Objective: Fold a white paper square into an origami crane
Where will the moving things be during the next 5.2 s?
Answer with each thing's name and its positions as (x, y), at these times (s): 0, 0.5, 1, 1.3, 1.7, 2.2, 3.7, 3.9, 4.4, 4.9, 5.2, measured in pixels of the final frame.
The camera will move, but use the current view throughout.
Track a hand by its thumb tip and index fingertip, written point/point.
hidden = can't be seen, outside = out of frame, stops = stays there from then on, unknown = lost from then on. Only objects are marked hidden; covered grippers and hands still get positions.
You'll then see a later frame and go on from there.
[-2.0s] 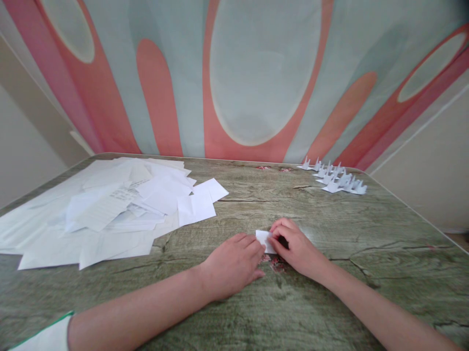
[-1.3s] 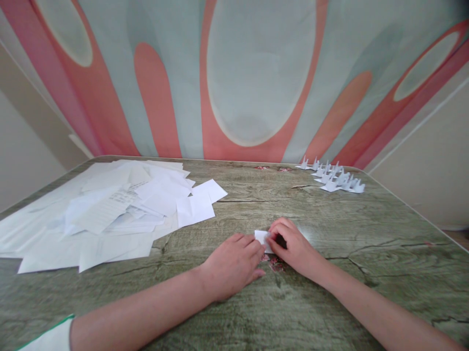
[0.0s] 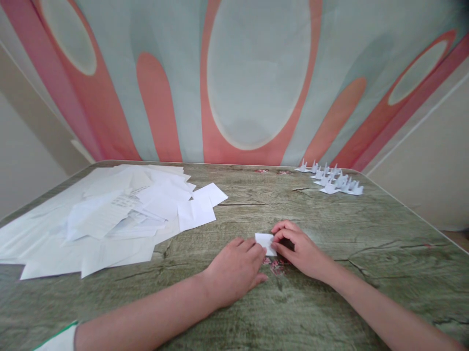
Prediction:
left hand: (268, 281)/(266, 258) (268, 282)/(264, 260) (269, 281)/(265, 258) (269, 279)/(266, 257) (268, 278)/(264, 258) (269, 278)/(265, 258) (264, 263)/(266, 247) (265, 263)/(265, 247) (262, 262)/(257, 252) (253, 248)/(262, 230) (250, 248)/(259, 229)
right hand: (276, 245)/(276, 246) (274, 242)/(274, 247) (275, 242)/(276, 244) (276, 243)/(270, 244) (278, 256)/(266, 251) (279, 255)/(272, 246) (279, 248)/(267, 240) (280, 249)/(268, 240) (279, 248)/(268, 239) (279, 249)/(267, 238) (279, 248)/(264, 238)

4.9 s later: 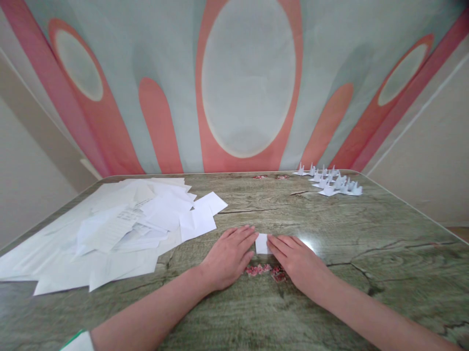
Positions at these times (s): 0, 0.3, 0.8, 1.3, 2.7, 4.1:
left hand: (252, 255)/(261, 236) (250, 255)/(258, 236) (250, 257)/(260, 250) (258, 255)/(258, 257) (263, 247)/(263, 250) (262, 244)/(264, 247)
right hand: (280, 255)/(267, 244) (279, 254)/(264, 245) (276, 253)/(263, 246) (275, 250)/(260, 246) (280, 250)/(274, 256) (277, 248)/(272, 247)

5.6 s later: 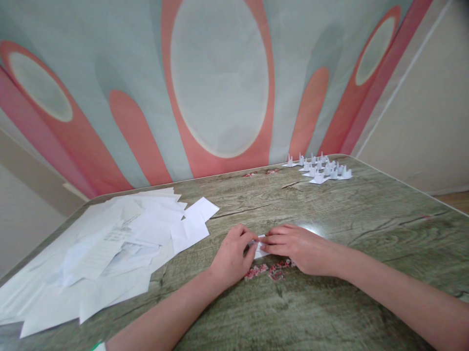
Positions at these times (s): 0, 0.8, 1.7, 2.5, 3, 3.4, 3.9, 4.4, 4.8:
left hand: (255, 245)/(260, 243) (254, 245)/(258, 248) (253, 246)/(259, 249) (252, 247)/(257, 248) (251, 244)/(255, 242) (247, 242)/(252, 241) (249, 246)/(252, 232) (255, 251)/(249, 240) (255, 250)/(255, 236)
right hand: (284, 255)/(259, 250) (282, 257)/(260, 252) (285, 259)/(265, 259) (275, 256)/(258, 253) (273, 257)/(259, 255) (274, 256)/(259, 254) (274, 256)/(259, 254) (268, 255)/(262, 257) (264, 247)/(266, 243)

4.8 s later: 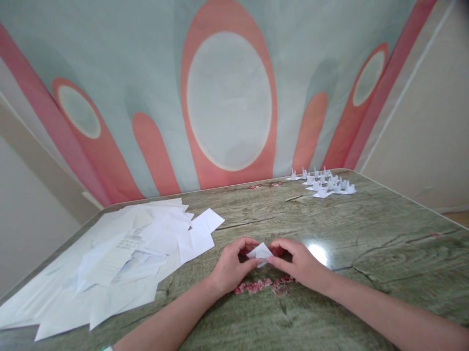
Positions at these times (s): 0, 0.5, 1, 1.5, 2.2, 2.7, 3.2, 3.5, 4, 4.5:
left hand: (260, 262)/(260, 248) (262, 261)/(262, 263) (261, 263)/(266, 264) (260, 265)/(263, 267) (262, 261)/(262, 265) (261, 258)/(262, 259) (259, 274)/(265, 263) (267, 284)/(267, 261) stops
right hand: (269, 260)/(271, 256) (271, 261)/(273, 267) (272, 262)/(275, 266) (274, 260)/(280, 267) (272, 262)/(272, 266) (272, 259)/(273, 263) (272, 258)/(275, 262) (272, 257)/(275, 262) (289, 261)/(272, 258) (298, 273)/(271, 263)

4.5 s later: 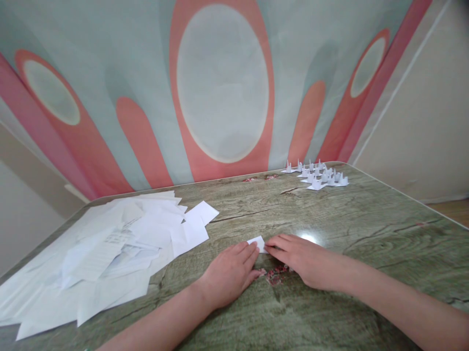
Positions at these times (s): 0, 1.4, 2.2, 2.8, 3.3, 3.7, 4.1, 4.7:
left hand: (262, 275)/(261, 252) (262, 273)/(261, 252) (259, 275)/(263, 253) (256, 271)/(262, 253) (255, 271)/(258, 253) (254, 267)/(256, 253) (252, 255)/(254, 252) (248, 252)/(253, 250)
right hand: (292, 264)/(265, 254) (279, 264)/(271, 262) (278, 264)/(270, 260) (277, 265)/(264, 252) (277, 264)/(266, 256) (278, 263)/(267, 259) (273, 242)/(259, 237) (272, 252)/(257, 244)

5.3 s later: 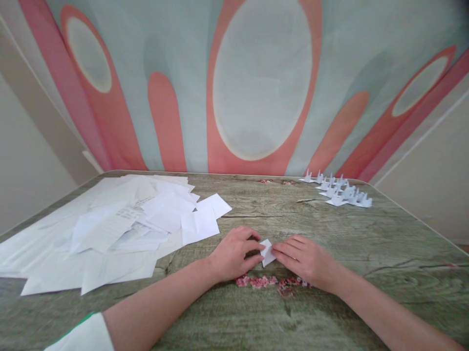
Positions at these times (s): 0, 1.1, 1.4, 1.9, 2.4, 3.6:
left hand: (263, 259)/(267, 252) (267, 258)/(266, 257) (267, 260)/(266, 257) (264, 256)/(265, 257) (263, 255)/(267, 253) (270, 273)/(271, 256)
right hand: (283, 260)/(273, 256) (272, 250)/(273, 253) (273, 249)/(274, 253) (271, 247)/(275, 253) (272, 249)/(275, 253) (272, 246)/(272, 246)

